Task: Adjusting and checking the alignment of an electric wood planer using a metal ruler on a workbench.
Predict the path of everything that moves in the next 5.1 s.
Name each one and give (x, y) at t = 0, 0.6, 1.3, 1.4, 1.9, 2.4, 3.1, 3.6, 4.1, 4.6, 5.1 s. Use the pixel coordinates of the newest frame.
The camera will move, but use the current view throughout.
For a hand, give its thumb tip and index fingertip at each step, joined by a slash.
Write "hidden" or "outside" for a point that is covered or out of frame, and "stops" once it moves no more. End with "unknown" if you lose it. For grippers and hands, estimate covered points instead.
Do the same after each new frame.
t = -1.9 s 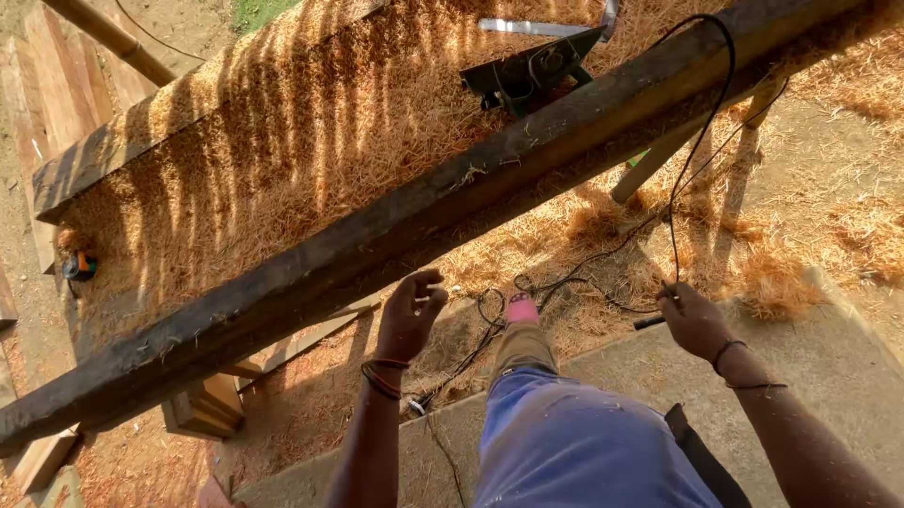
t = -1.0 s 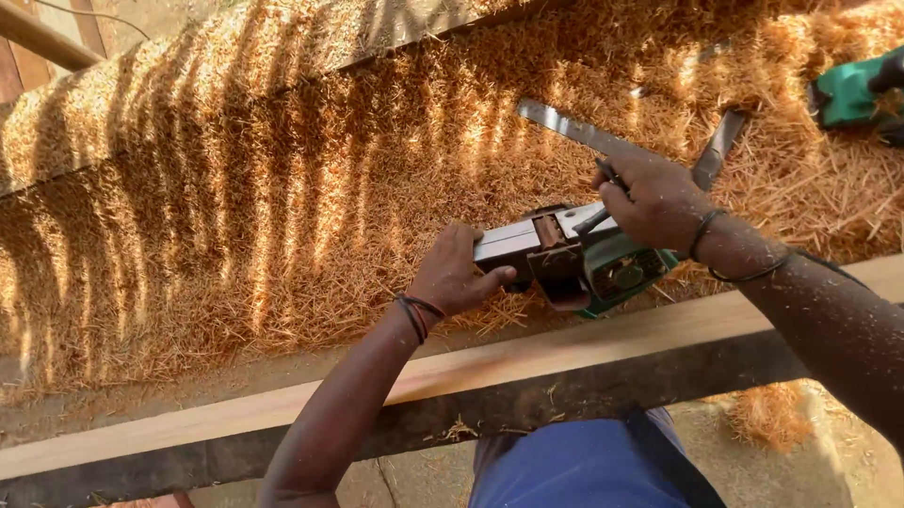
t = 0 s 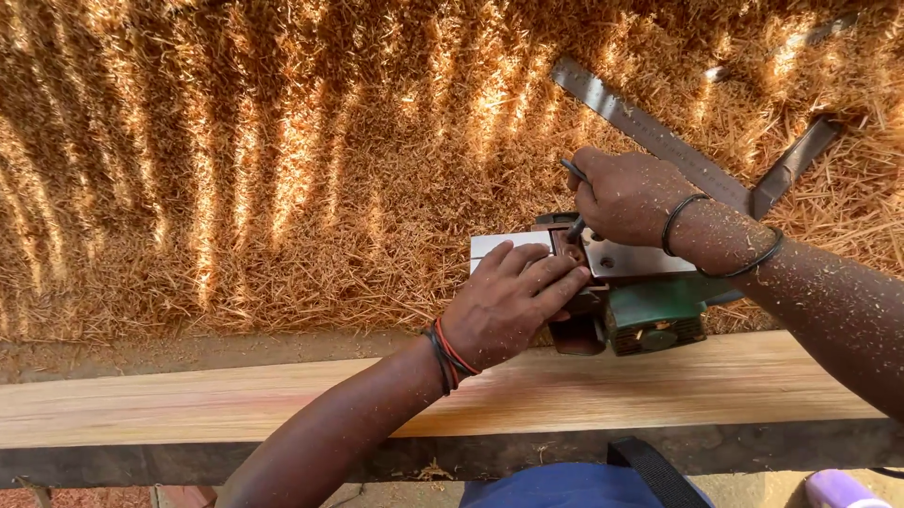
T-handle socket wrench: (581, 206) (574, 214) (577, 216) (576, 215) (568, 224) (586, 228) (584, 236) stops
left hand: (566, 315)/(587, 271) (560, 312)/(578, 269) (554, 306)/(581, 268) (554, 303)/(581, 266) (544, 311)/(578, 276) (547, 314)/(573, 279) (543, 314)/(572, 278) (548, 314)/(574, 277) stops
right hand: (583, 184)/(587, 177) (569, 204)/(568, 189) (570, 201)/(586, 192) (568, 202)/(588, 191) (564, 213)/(582, 200) (570, 222)/(605, 217) (569, 225)/(602, 215) (578, 225)/(607, 212) (579, 223)/(607, 210) stops

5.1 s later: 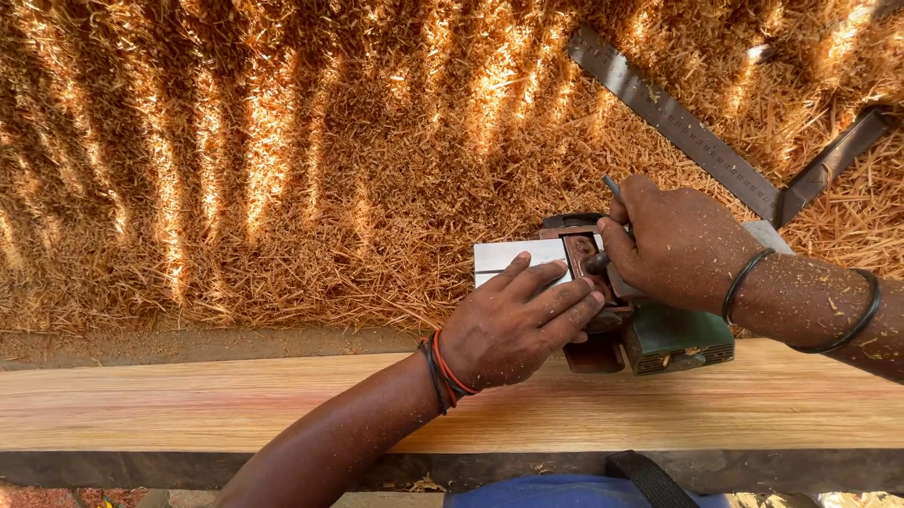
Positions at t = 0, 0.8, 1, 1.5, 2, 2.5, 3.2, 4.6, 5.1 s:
T-handle socket wrench: (606, 250) (600, 255) (592, 253) (591, 255) (608, 252) (607, 267) (610, 263) (587, 283) (602, 270)
left hand: (566, 332)/(599, 294) (573, 332)/(593, 293) (562, 338)/(578, 297) (552, 332)/(583, 299) (552, 335)/(583, 299) (568, 337)/(571, 300) stops
right hand: (604, 230)/(629, 214) (600, 236)/(623, 214) (586, 239)/(610, 221) (587, 259)/(592, 226) (626, 259)/(606, 244) (609, 262)/(610, 242) (594, 266)/(614, 238) (640, 267)/(586, 270) (624, 274)/(594, 258)

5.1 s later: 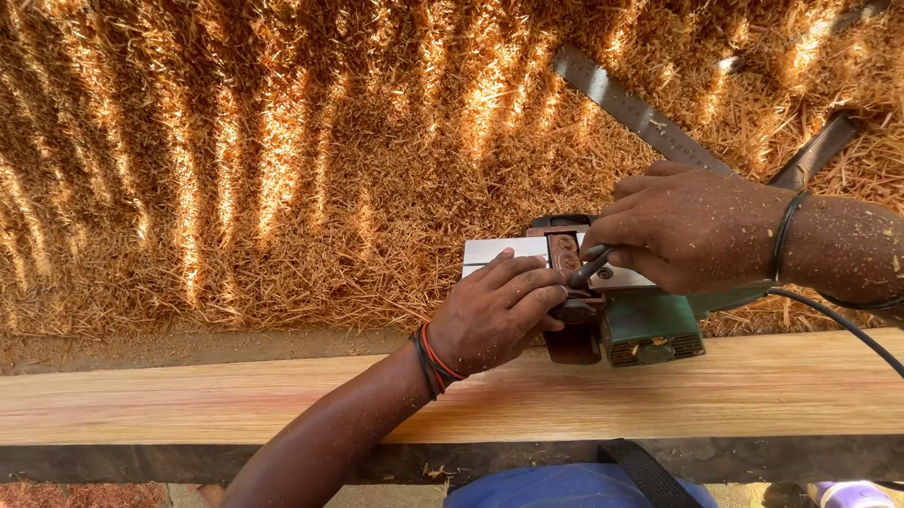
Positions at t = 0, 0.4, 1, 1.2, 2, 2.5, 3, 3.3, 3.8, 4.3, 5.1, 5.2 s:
T-handle socket wrench: (593, 264) (591, 262) (591, 263) (591, 264) (585, 224) (578, 226) stops
right hand: (614, 266)/(586, 254) (610, 261)/(598, 253) (612, 266)/(590, 258) (609, 267)/(589, 252) (613, 225)/(591, 206) (594, 219)/(581, 209) (590, 216)/(587, 209) (585, 220)/(585, 214) (595, 220)/(575, 208) (597, 222)/(573, 218) (594, 223)/(576, 216) (592, 220)/(572, 210)

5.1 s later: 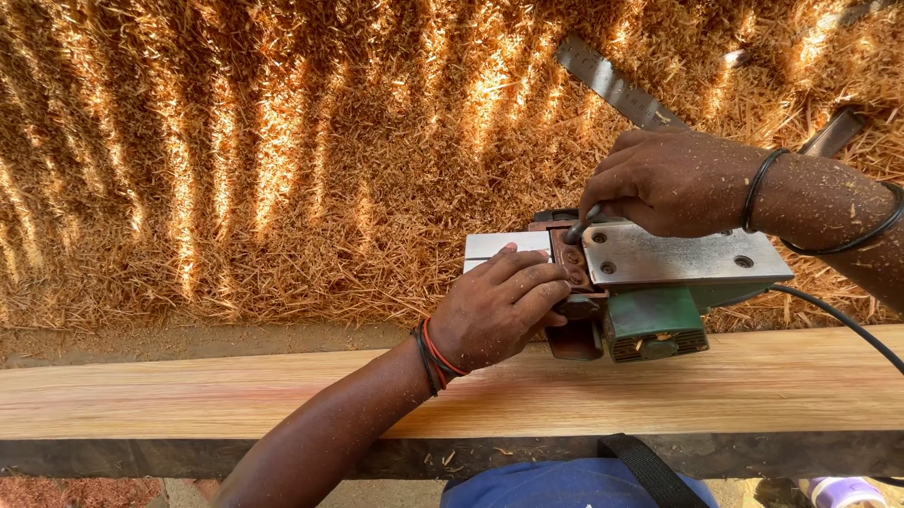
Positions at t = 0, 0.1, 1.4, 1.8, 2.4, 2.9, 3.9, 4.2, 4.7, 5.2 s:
T-handle socket wrench: (583, 222) (584, 222) (782, 76) (782, 76) hidden hidden hidden hidden hidden hidden
L-shaped metal ruler (try square): (655, 116) (655, 116) (660, 138) (759, 107) (628, 216) (627, 222) (630, 206) stops
left hand: (561, 323)/(567, 285) (562, 323)/(568, 285) (561, 323)/(586, 286) (565, 315)/(567, 279) (564, 312)/(569, 275) stops
right hand: (600, 221)/(582, 214) (598, 217)/(578, 207) (656, 156)/(686, 139) (733, 136)/(726, 122) (639, 214)/(624, 188) (639, 219)/(630, 193) (644, 200)/(629, 184) stops

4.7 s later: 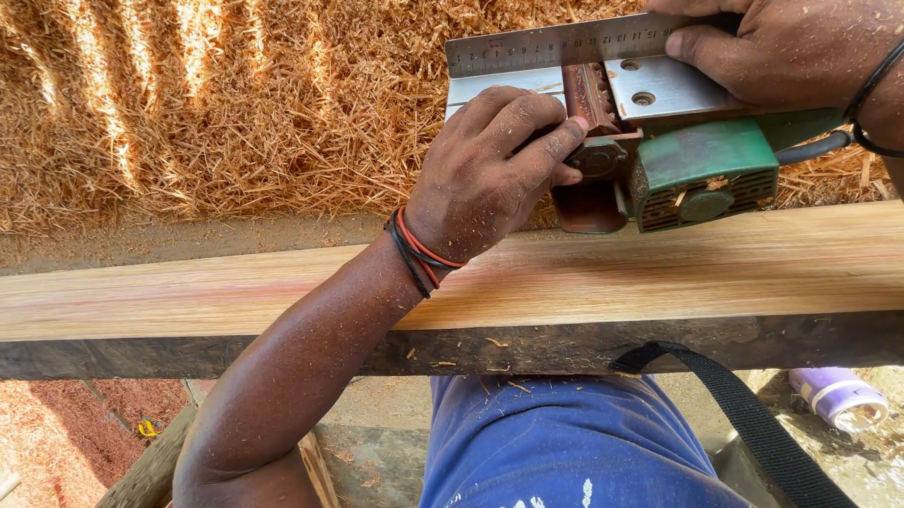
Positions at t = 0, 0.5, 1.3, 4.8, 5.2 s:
L-shaped metal ruler (try square): (654, 34) (656, 30) (656, 29) hidden (670, 18)
left hand: (572, 177)/(580, 123) (572, 178)/(578, 120) (584, 194)/(566, 2) (580, 183)/outside (578, 185)/outside

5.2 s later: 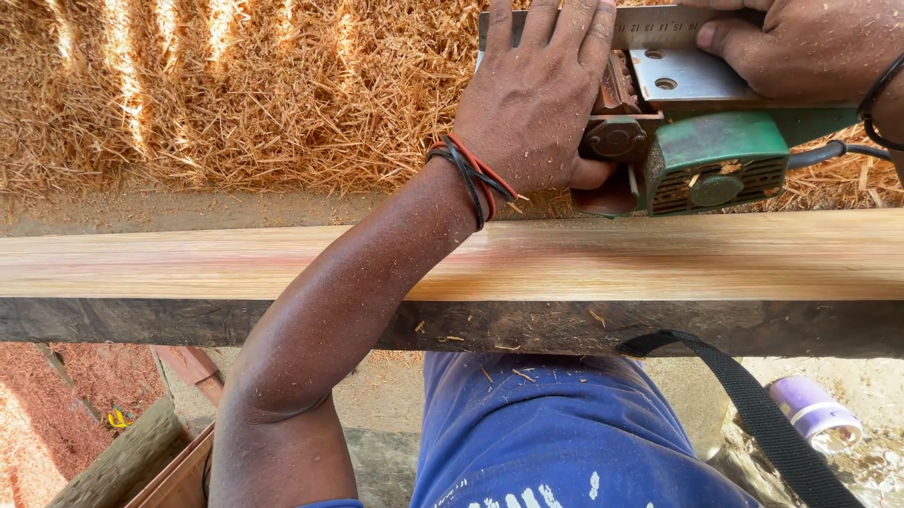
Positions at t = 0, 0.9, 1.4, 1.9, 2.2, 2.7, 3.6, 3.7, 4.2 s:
green electric planer with silver sole: (661, 117) (650, 126) stops
L-shaped metal ruler (try square): (681, 25) (685, 46) (682, 67) stops
left hand: (592, 173)/outside (593, 172)/(604, 10) (588, 173)/(599, 34) stops
right hand: (697, 34)/(677, 13) (711, 53)/(696, 33) (712, 76)/(696, 45) stops

